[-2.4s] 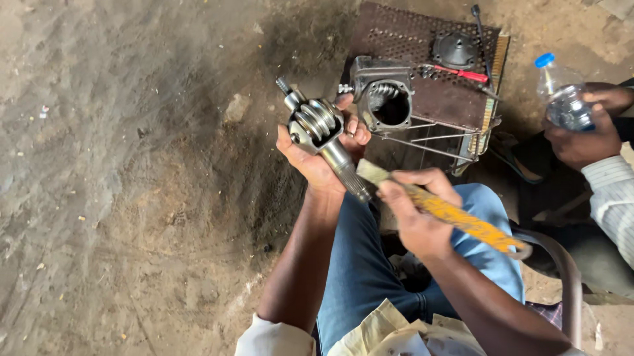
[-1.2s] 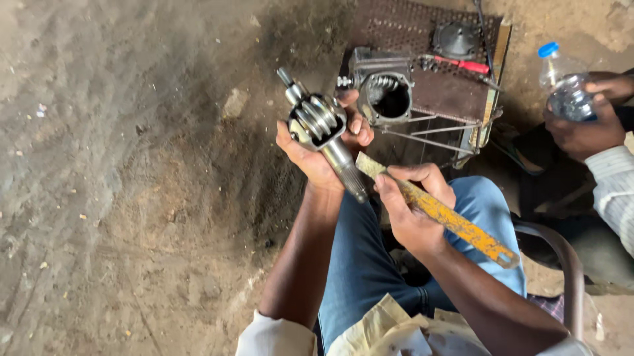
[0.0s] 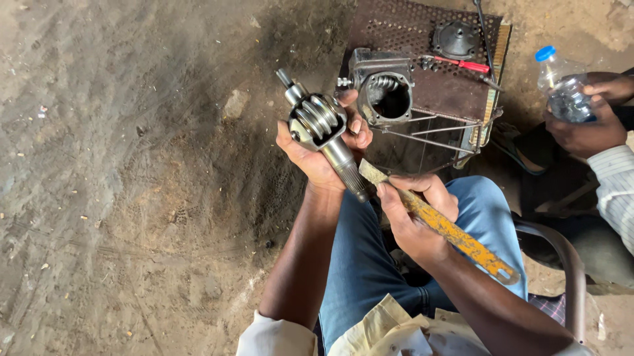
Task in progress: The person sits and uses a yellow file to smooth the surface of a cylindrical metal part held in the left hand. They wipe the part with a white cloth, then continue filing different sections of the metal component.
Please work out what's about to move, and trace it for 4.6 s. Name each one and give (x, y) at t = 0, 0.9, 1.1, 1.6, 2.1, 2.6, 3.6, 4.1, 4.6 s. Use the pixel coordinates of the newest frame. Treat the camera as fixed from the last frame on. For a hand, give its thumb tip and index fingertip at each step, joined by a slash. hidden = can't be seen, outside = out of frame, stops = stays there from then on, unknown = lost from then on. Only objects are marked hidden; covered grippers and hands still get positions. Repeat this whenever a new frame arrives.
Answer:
flat yellow file blade: (439, 222) (441, 221) (439, 216) (444, 218) (459, 207) (440, 220) (500, 194) (451, 136) (448, 98)
right hand: (385, 190)/(399, 188) (382, 186)/(395, 182) (380, 184)/(394, 180) (382, 186)/(396, 181) (404, 184)/(415, 180) (384, 192)/(400, 188) (442, 166)/(454, 162) (429, 152)/(439, 145) (438, 115)/(443, 119)

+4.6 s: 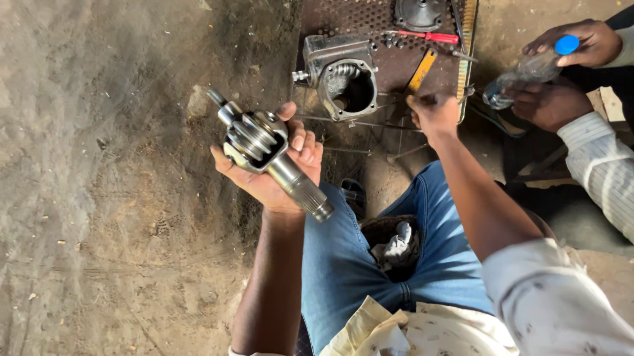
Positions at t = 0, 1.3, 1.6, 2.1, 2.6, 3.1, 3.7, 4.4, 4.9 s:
steel splined shaft with roller gear: (269, 156) (274, 161) (272, 159) (278, 161) (273, 163) (277, 162) (283, 161) (284, 164) (286, 166)
white cloth: (395, 247) (315, 172) (312, 167) (331, 197) (320, 188) (334, 199) (330, 195) (388, 247) (390, 252)
left hand: (209, 151)/(290, 108) (216, 154)/(262, 120) (216, 152)/(260, 119) (219, 152)/(295, 115) (213, 157)/(272, 118) (222, 154)/(284, 119) (227, 155)/(283, 120) (228, 154)/(289, 120) (235, 150)/(296, 121)
right hand: (405, 104)/(411, 108) (301, 225)/(302, 205) (297, 213)/(302, 193) (317, 227)/(319, 202) (304, 214)/(314, 195) (316, 222)/(325, 205) (314, 212)/(322, 197) (366, 234)/(380, 228) (393, 267)/(387, 252)

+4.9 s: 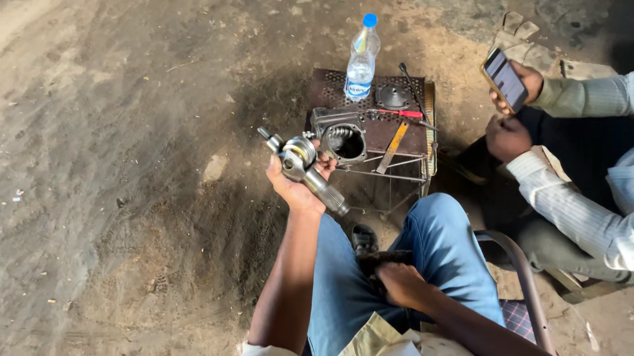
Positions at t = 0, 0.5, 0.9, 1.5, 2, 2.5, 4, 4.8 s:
flat yellow file blade: (392, 147) (392, 147) (392, 147) (395, 139) (398, 153) (409, 171) (396, 183) (414, 166)
white cloth: (385, 263) (387, 272) (389, 279) stops
left hand: (269, 157)/(310, 140) (262, 160)/(303, 141) (259, 158)/(298, 138) (266, 150)/(303, 134) (265, 151)/(305, 136) (265, 153)/(303, 137) stops
right hand: (391, 289)/(384, 275) (388, 288)/(379, 278) (380, 200)/(383, 197) (378, 165)/(381, 168) (391, 190)/(396, 189) (382, 210)/(383, 201) (353, 189)/(352, 178) (382, 173)/(387, 163)

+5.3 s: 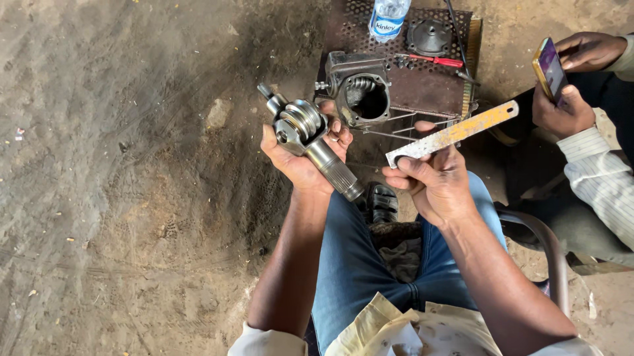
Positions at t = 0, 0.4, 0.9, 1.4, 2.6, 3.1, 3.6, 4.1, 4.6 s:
flat yellow file blade: (453, 133) (457, 132) (447, 132) (417, 154) (428, 145) (440, 133) (447, 119) (425, 107) (425, 107)
left hand: (259, 127)/(309, 105) (260, 127)/(310, 105) (261, 126)/(311, 103) (254, 134)/(323, 110) (256, 132)/(325, 107) (256, 131)/(320, 104) (259, 131)/(322, 107) (268, 123)/(342, 105) (269, 124)/(335, 104)
right hand: (405, 162)/(421, 127) (396, 173)/(417, 126) (392, 172)/(400, 141) (375, 175)/(374, 172) (399, 155)/(388, 154) (394, 156)/(393, 146) (390, 174)/(394, 166) (401, 149)/(403, 149) (409, 138)/(410, 140)

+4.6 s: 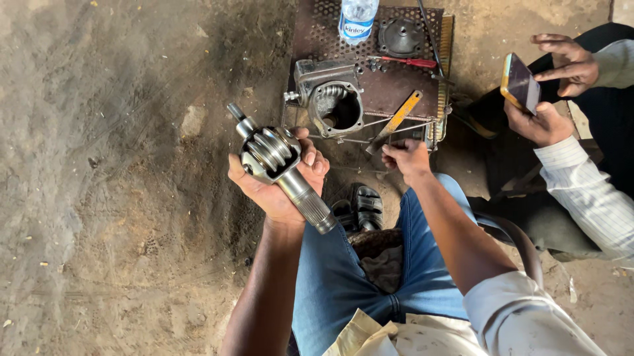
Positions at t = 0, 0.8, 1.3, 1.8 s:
flat yellow file blade: (393, 123) (391, 138) stops
white cloth: (382, 267) (374, 272) (376, 244) (374, 219)
left hand: (225, 158)/(294, 133) (216, 163)/(277, 137) stops
right hand: (384, 146)/(386, 148) (387, 276)/(375, 259) (381, 246)/(380, 226) (378, 219)/(374, 208)

